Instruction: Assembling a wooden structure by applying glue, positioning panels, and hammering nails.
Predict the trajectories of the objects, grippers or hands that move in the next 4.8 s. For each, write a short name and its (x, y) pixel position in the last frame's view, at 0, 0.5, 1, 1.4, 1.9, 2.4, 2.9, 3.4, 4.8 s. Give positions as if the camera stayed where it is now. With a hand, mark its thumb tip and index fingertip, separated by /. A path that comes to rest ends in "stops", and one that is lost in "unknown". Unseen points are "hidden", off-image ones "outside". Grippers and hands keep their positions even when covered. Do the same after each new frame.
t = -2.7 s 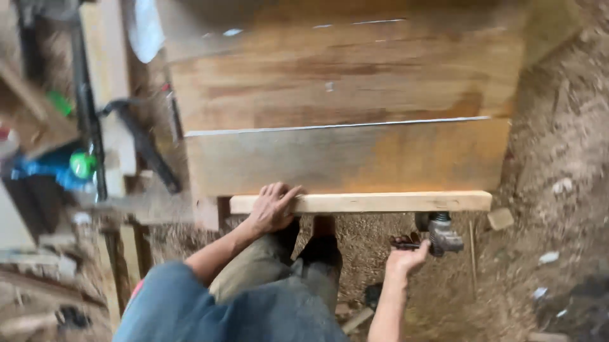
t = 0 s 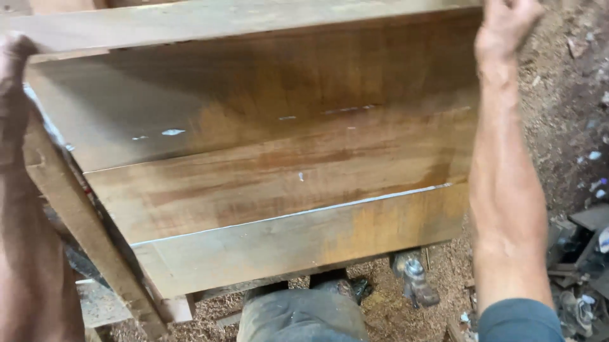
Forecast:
greyish wooden batten: (252, 21) (250, 19) (265, 20) (280, 15) (278, 6) (273, 7) (83, 28) hidden hidden
left hand: (33, 38)/(36, 49) (73, 47)/(1, 19) (106, 46)/(26, 9) (112, 44)/(45, 11) (236, 46)/outside (275, 31)/outside unknown

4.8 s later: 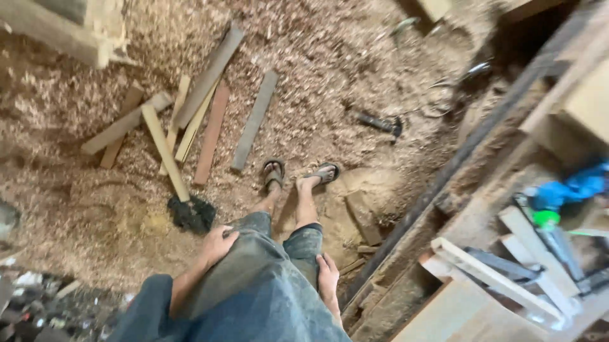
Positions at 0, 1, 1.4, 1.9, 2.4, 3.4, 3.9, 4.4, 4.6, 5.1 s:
left hand: (239, 232)/(236, 231) (318, 1)/(314, 10) outside outside outside outside outside outside outside outside
right hand: (319, 257)/(323, 254) (476, 82)/(464, 98) outside outside outside outside outside outside outside outside

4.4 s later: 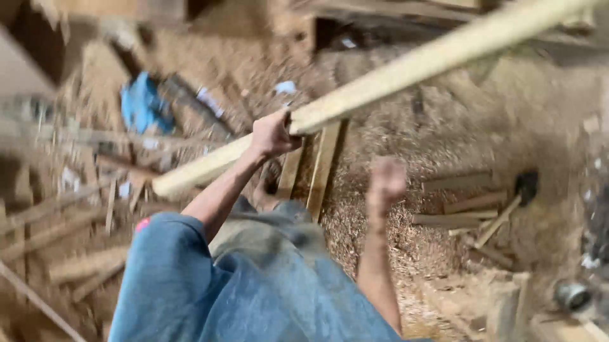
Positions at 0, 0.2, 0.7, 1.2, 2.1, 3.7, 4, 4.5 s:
long pale wooden beam: (366, 93) (363, 74) (430, 103) (486, 129) (597, 50) (596, 29) (585, 45) (575, 48)
left hand: (299, 146)/(287, 126) (405, 89)/(401, 55) (545, 99)/(522, 75) (587, 106)/(549, 98) outside outside outside (581, 14)/(589, 3)
right hand: (379, 172)/(391, 158) (369, 160)/(365, 155) (594, 131)/(570, 128) outside outside outside outside outside

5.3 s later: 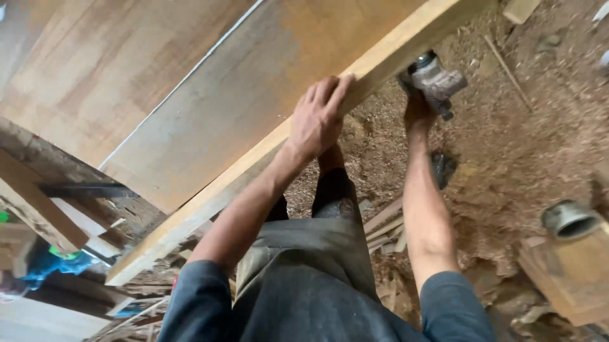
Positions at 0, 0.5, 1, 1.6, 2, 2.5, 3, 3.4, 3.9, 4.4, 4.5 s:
long pale wooden beam: (300, 133) (291, 119) (295, 124) (304, 132) (309, 132) (310, 130) (316, 132) (315, 128) (307, 138) (303, 139) (302, 139)
metal clamp screw with handle: (438, 85) (493, 70) (445, 87) (446, 77) (445, 75) (446, 69) (447, 88) (455, 72) (467, 63) (460, 67) (456, 70)
left hand: (335, 122)/(346, 82) (349, 123)/(355, 82) (336, 121)/(351, 88) (335, 124)/(344, 84) (342, 118)/(353, 82) (315, 129)/(322, 95) (304, 134)/(310, 112) (305, 133)/(311, 111) (309, 142)/(311, 114) (312, 136)/(314, 110) (312, 137)/(314, 110)
right hand: (420, 93)/(420, 81) (445, 129)/(467, 126) (412, 88)/(403, 85) (460, 134)/(458, 128) (501, 52)/(485, 62) (493, 116)/(486, 114) (401, 104)/(394, 109) (439, 60)/(422, 69) (501, 89)/(499, 104) (471, 85)/(466, 94) (472, 87)/(466, 94)

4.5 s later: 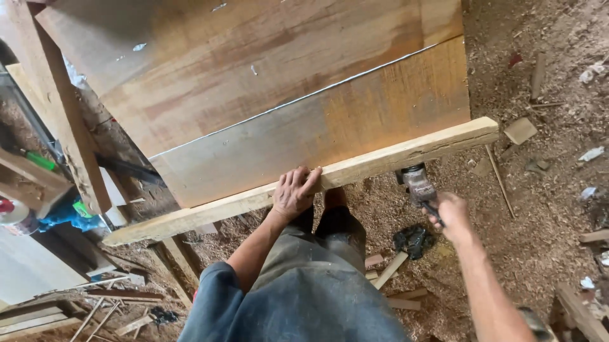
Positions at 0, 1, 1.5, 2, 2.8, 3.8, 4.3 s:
short wooden beam: (59, 103) (59, 103) hidden hidden hidden (58, 99) (55, 182)
long pale wooden beam: (304, 181) (311, 171) (257, 193) stops
claw hammer: (126, 168) (126, 168) (126, 168) hidden hidden (109, 175) (97, 194)
metal clamp screw with handle: (420, 188) (409, 178) (411, 191) (421, 194) (416, 193) hidden hidden
left hand: (312, 188)/(320, 171) (306, 189)/(316, 164) (377, 198)/(375, 201) (376, 183)/(375, 178) (360, 190)/(358, 187) (110, 179)/(95, 179) (81, 197)/(74, 207)
right hand: (439, 196)/(433, 199) (407, 183)/(412, 192) (413, 204)/(417, 195) (408, 210)/(409, 207) (419, 195)/(417, 190) (134, 208)/(125, 189) (106, 233)/(105, 219)

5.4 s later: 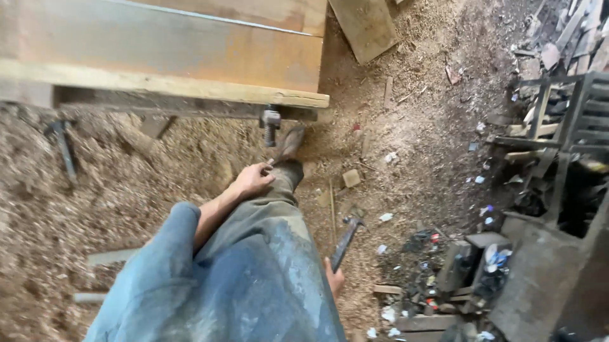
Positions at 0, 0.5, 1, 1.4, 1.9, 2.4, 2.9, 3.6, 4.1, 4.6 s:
claw hammer: (344, 242) (403, 139) (420, 10) outside outside outside outside outside outside outside
left hand: (273, 177)/(273, 169) (355, 94)/(352, 94) (345, 27)/(341, 31) outside outside/(335, 3) outside/(336, 3) outside outside (346, 16)/outside (358, 7)/(345, 4)
right hand: (329, 257)/(329, 270) (404, 160)/(409, 164) (440, 28)/(434, 11) outside outside outside outside outside outside outside

